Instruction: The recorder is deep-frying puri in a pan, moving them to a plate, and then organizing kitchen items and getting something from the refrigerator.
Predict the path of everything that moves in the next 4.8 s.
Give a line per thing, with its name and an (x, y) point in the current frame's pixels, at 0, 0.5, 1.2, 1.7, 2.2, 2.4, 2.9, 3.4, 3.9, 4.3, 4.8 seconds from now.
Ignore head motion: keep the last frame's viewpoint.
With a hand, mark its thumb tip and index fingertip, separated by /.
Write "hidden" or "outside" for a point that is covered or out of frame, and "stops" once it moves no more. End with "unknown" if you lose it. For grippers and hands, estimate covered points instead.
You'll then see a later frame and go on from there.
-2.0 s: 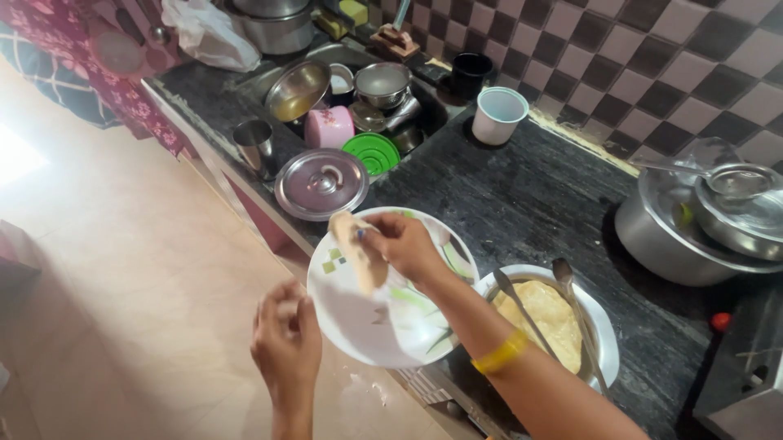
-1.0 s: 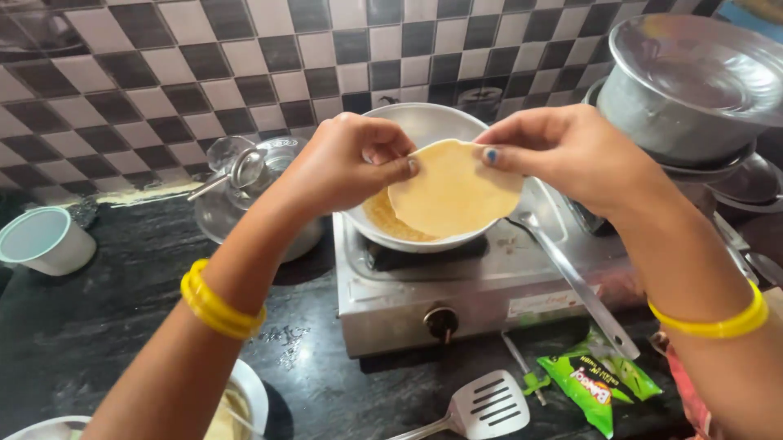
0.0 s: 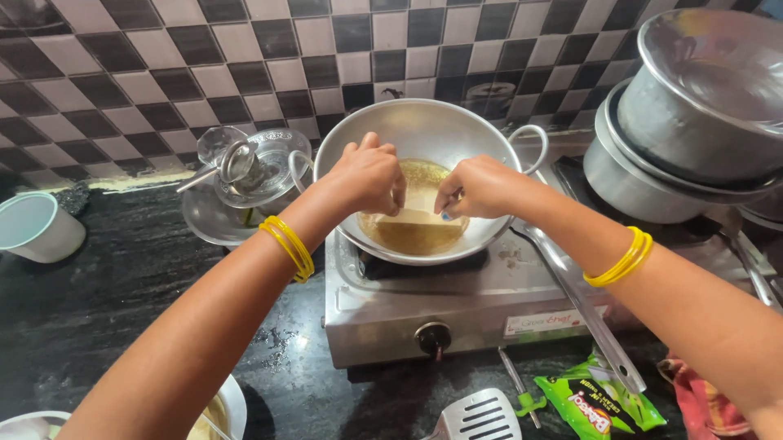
round puri: (418, 220) (373, 163) stops
slotted steel spatula: (462, 423) (462, 423) (470, 397) (391, 383) (277, 363) (232, 244) (266, 158) (304, 157) (303, 148) (328, 159) (298, 152)
steel tongs: hidden hidden (222, 402) (322, 281) (482, 90) (524, 107) (521, 165) (511, 167) (517, 170) (514, 187) (514, 189)
left hand: (387, 214)/(397, 206) (401, 405)/(401, 402) (431, 413)/(421, 401) unknown
right hand: (453, 214)/(439, 210) (612, 315)/(594, 290) outside/(260, 369) unknown

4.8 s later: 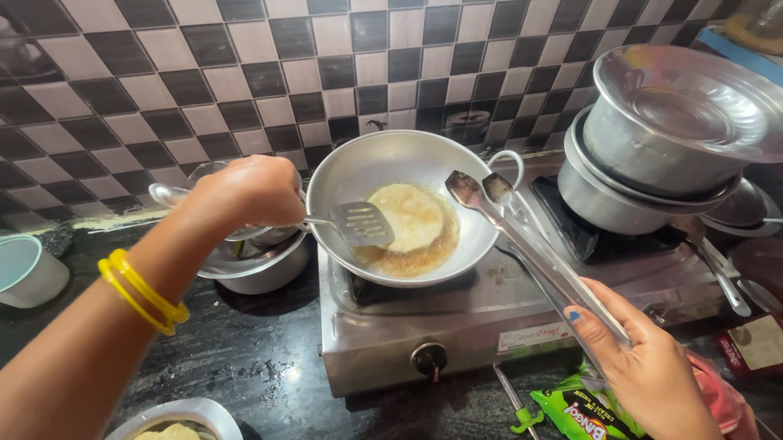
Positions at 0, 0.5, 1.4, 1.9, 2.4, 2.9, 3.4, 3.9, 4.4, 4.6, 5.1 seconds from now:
slotted steel spatula: (318, 220) (320, 216) (306, 217) (293, 202) (322, 205) (334, 201) (333, 199) (335, 197) (335, 199) (336, 199) (339, 205)
steel tongs: (538, 254) (548, 259) (548, 234) (575, 231) (560, 237) (565, 244) (592, 235) (595, 227) (591, 244) stops
left hand: (284, 212)/(287, 214) (280, 212)/(293, 210) (253, 225)/(270, 220) (242, 221)/(263, 197) (289, 224)/(298, 209) (306, 219)/(306, 211) (296, 218)/(299, 213) (301, 219)/(302, 213) (300, 221)/(304, 208) (303, 224)/(304, 210) (304, 228)/(308, 217)
right hand: (576, 316)/(576, 283) (586, 321)/(583, 295) (585, 302)/(591, 281) (594, 282)/(622, 243) (584, 295)/(616, 236) (603, 302)/(616, 231) (623, 300)/(652, 238) (628, 297)/(655, 230) (621, 309)/(655, 248) (619, 307)/(658, 246) (622, 307)/(651, 244)

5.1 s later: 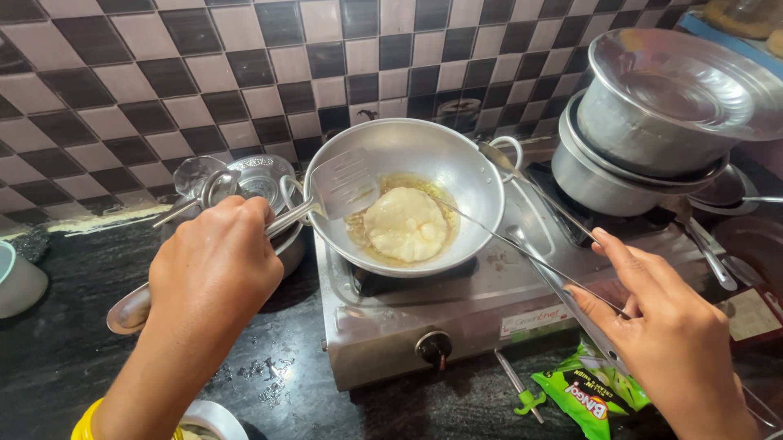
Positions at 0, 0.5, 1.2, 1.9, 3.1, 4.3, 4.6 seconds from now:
round puri: (405, 224) (405, 224) (405, 224) (405, 224) (421, 218) (390, 247) (390, 247)
slotted steel spatula: (291, 216) (320, 218) (333, 207) (337, 208) (320, 167) (339, 214) (328, 217)
steel tongs: (548, 232) (510, 220) (477, 238) (469, 246) (525, 201) (556, 212) (513, 236)
left hand: (255, 243)/(260, 231) (288, 239)/(290, 230) (300, 225)/(300, 221) (302, 218)/(306, 217) (281, 195)/(280, 175) (308, 232)/(309, 226) (296, 241)/(296, 234)
right hand: (577, 297)/(599, 234) (571, 257)/(548, 196) (532, 267)/(506, 221) (519, 285)/(480, 218) (567, 222)/(570, 193) (581, 248)/(604, 209) (540, 262)/(556, 230)

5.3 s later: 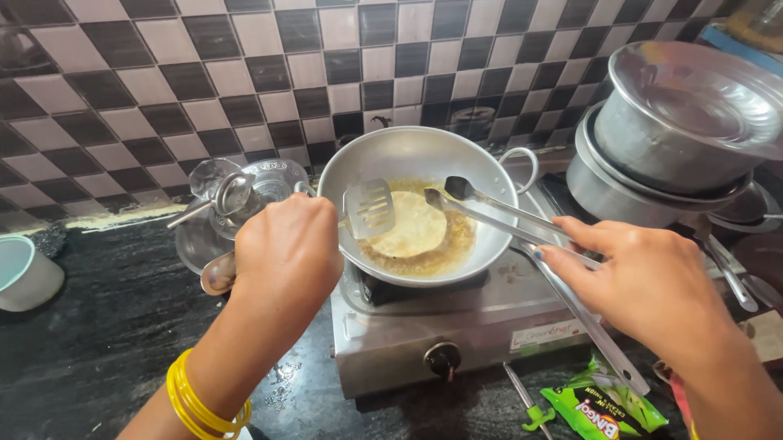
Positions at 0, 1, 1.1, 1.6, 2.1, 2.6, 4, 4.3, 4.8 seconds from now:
slotted steel spatula: (345, 218) (330, 232) (329, 231) (314, 220) (296, 229) (307, 224) (343, 193) (343, 197) (314, 192)
steel tongs: (514, 222) (532, 237) (531, 236) (530, 241) (524, 243) (523, 242) (528, 243) (525, 244) (519, 234)
left hand: (312, 242)/(314, 243) (296, 233)/(291, 222) (295, 232)/(289, 219) (278, 230)/(277, 220) (260, 228)/(251, 218) (278, 221)/(270, 206) (316, 190)/(315, 172) (316, 194)/(314, 177) (287, 198)/(272, 184)
right hand: (546, 255)/(566, 223) (573, 279)/(591, 247) (573, 280)/(589, 246) (573, 285)/(593, 251) (564, 285)/(582, 250) (564, 284)/(584, 250) (565, 284)/(588, 253) (568, 288)/(588, 256) (552, 280)/(570, 240)

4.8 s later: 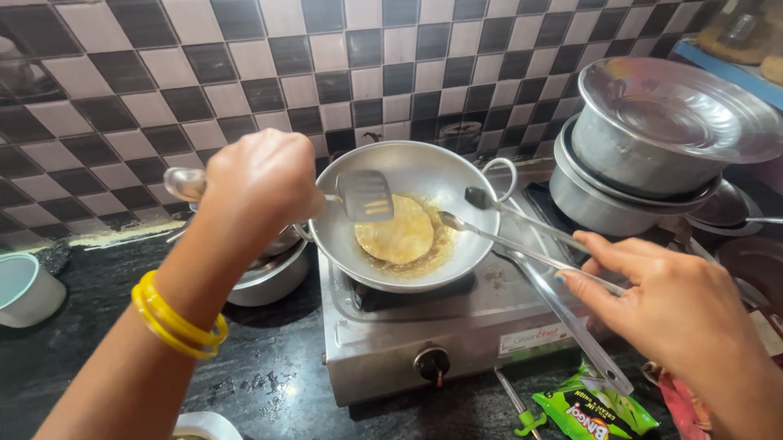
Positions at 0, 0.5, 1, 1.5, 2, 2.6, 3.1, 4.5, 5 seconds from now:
round puri: (395, 230) (395, 230) (374, 232) (406, 200) (438, 183) (446, 181) (446, 179) (405, 202) (412, 213)
slotted steel spatula: (330, 198) (298, 206) (304, 210) (285, 176) (310, 184) (327, 185) (327, 189) (440, 432) (444, 423)
steel tongs: (531, 237) (463, 242) (441, 249) (498, 218) (524, 214) (529, 213) (527, 211) (461, 214) (453, 224)
left hand: (305, 204)/(291, 191) (284, 214)/(272, 198) (290, 213)/(283, 198) (259, 200)/(265, 187) (286, 205)/(291, 195) (303, 210)/(308, 199) (307, 212)/(312, 199) outside outside/(414, 433)
right hand: (566, 283)/(583, 243) (522, 268)/(487, 220) (492, 273)/(464, 240) (537, 243)/(543, 215) (570, 244)/(575, 217) (576, 246)/(582, 219) (571, 242)/(578, 213) (508, 237)/(489, 210) (505, 238)/(490, 222)

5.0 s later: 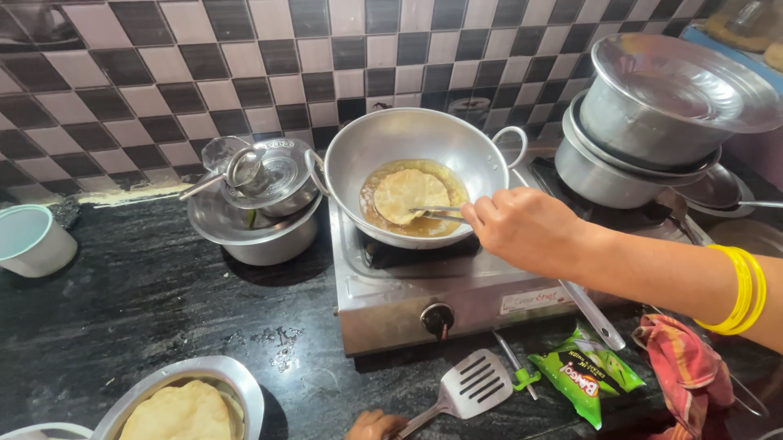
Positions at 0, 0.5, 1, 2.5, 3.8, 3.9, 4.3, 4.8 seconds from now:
round puri: (410, 197) (405, 196) (395, 175) (409, 171) (467, 89) (449, 107) (439, 109) (446, 139)
steel tongs: (445, 213) (443, 211) (438, 187) (478, 173) (557, 141) (538, 153) (527, 154) (532, 181)
left hand: (397, 435)/(404, 422) (391, 435)/(396, 419) (421, 329)/(449, 328) unknown
right hand: (496, 226)/(482, 211) (496, 226)/(467, 200) (493, 200)/(462, 175) (521, 194)/(513, 163) (605, 182)/(619, 150) (585, 192)/(598, 161) (574, 185)/(583, 160) (574, 214)/(584, 180)

